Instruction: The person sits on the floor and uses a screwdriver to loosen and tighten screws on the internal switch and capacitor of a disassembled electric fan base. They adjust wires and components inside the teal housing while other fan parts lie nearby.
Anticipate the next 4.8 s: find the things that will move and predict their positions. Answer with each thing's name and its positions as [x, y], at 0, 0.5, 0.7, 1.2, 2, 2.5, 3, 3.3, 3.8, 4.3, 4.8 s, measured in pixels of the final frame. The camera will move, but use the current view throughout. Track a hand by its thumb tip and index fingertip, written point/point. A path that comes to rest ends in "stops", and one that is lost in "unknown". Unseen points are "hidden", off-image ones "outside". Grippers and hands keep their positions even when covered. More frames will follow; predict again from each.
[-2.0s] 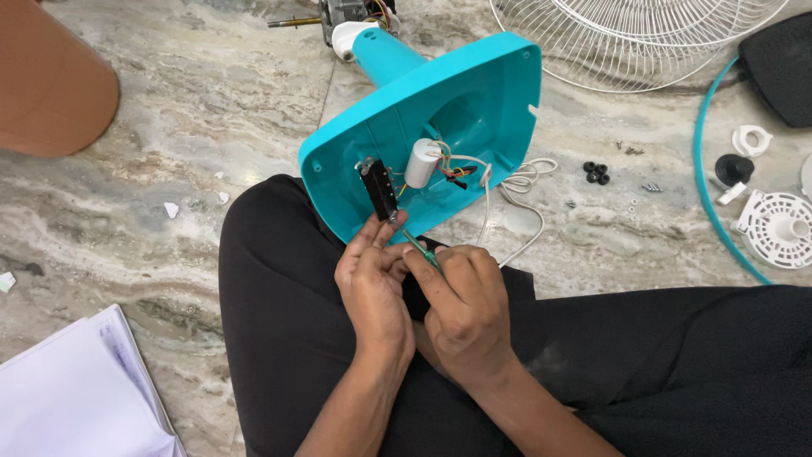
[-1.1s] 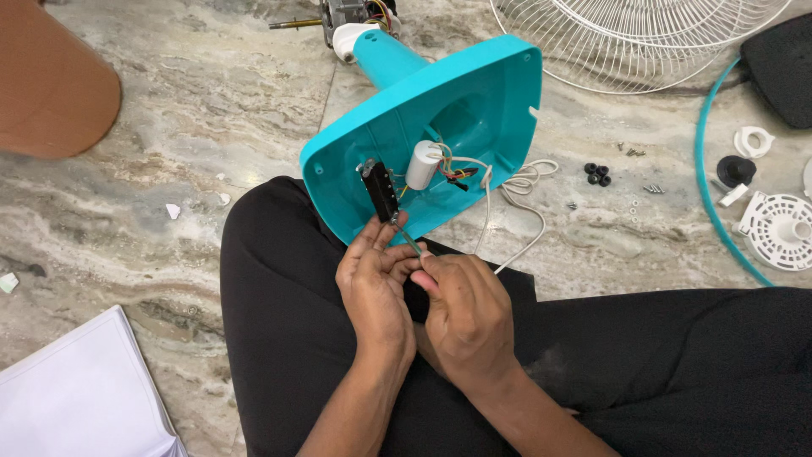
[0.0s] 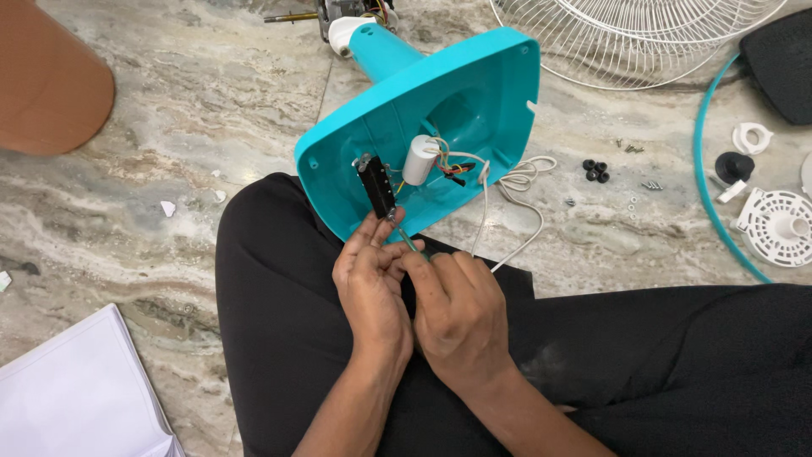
left hand: [383, 248]/[380, 210] [380, 250]/[382, 209] [382, 250]/[385, 208] [379, 246]/[386, 207] [379, 248]/[381, 209] [379, 247]/[383, 208] [380, 248]/[381, 209] [379, 246]/[381, 208] [378, 244]/[382, 207] [381, 240]/[387, 208] [404, 230]/[387, 209]
right hand: [419, 270]/[412, 259] [403, 267]/[421, 254] [405, 264]/[416, 258] [427, 271]/[416, 260] [426, 271]/[419, 259] [421, 265]/[424, 245] [435, 261]/[427, 248] [433, 264]/[425, 251] [437, 262]/[429, 248] [435, 265]/[425, 251] [422, 269]/[415, 256]

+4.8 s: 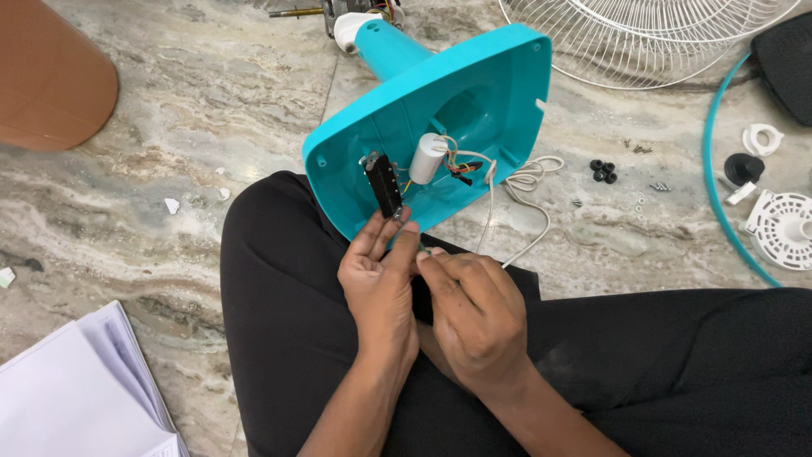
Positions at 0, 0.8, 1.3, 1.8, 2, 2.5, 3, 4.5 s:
green-handled screwdriver: [426, 251] [440, 260] [428, 260] [419, 244] [415, 240] [424, 251] [429, 248] [457, 264]
left hand: [410, 227]/[394, 206] [387, 240]/[391, 204] [383, 243]/[386, 204] [382, 244]/[388, 206] [382, 243]/[387, 205] [383, 247]/[386, 207] [383, 246]/[387, 207] [379, 238]/[383, 210]
right hand: [429, 267]/[423, 253] [433, 259]/[436, 268] [422, 272]/[433, 248] [425, 264]/[425, 241] [426, 270]/[421, 247] [423, 265]/[429, 252] [436, 264]/[437, 255] [436, 262]/[461, 247]

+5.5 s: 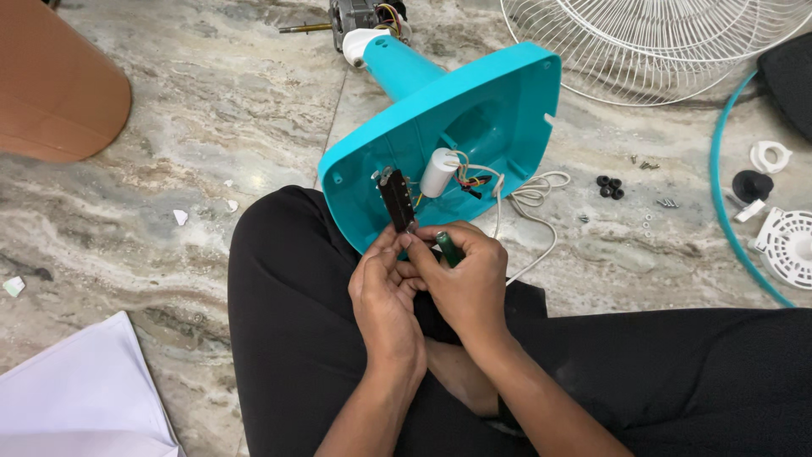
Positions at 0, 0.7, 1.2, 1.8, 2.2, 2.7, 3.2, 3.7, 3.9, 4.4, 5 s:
green-handled screwdriver: [448, 248] [443, 249] [503, 230] [445, 245] [439, 245] [634, 190] [623, 205] [617, 206] stops
left hand: [380, 250]/[397, 223] [383, 251]/[397, 224] [383, 252]/[395, 225] [380, 258]/[389, 225] [385, 255]/[375, 222] stops
right hand: [411, 239]/[418, 234] [414, 242]/[419, 232] [470, 215]/[475, 209] [424, 238]/[432, 231] [419, 239]/[433, 236] [596, 189]/[596, 185] [601, 219]/[601, 215] [592, 220]/[595, 214] [592, 224]/[595, 214] [579, 222]/[593, 218] [574, 224]/[602, 223]

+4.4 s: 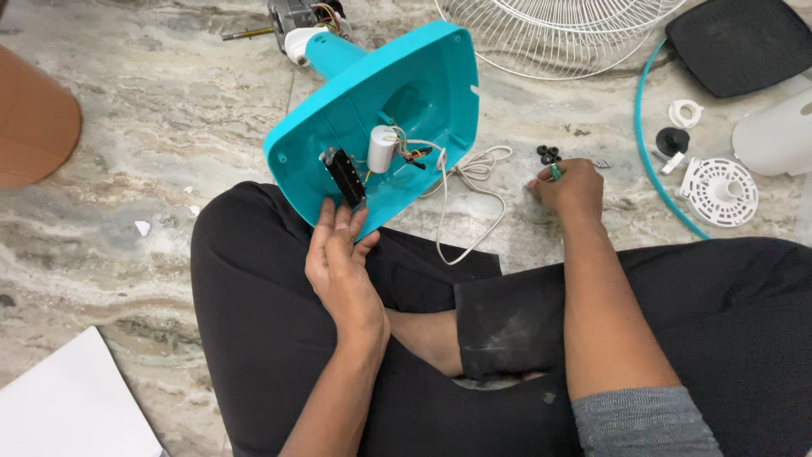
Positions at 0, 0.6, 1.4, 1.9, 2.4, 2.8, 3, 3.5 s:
green-handled screwdriver: [556, 171] [559, 171] [558, 169] [558, 158] [408, 207] [379, 204] [373, 207] [431, 195]
black push-button switch block: [344, 178] [344, 178] [344, 178] [344, 178] [344, 178] [348, 178] [351, 178] [389, 166]
left hand: [339, 227]/[328, 200] [338, 226]/[327, 199] [339, 226]/[326, 201] [336, 227]/[329, 199] [310, 231]/[330, 198] stops
right hand: [530, 187]/[542, 182] [524, 189]/[550, 185] [540, 185]/[540, 180] [539, 156]/[542, 155] [366, 186]/[386, 171] [339, 196]/[367, 172] [345, 196]/[363, 173] [386, 187]/[400, 176]

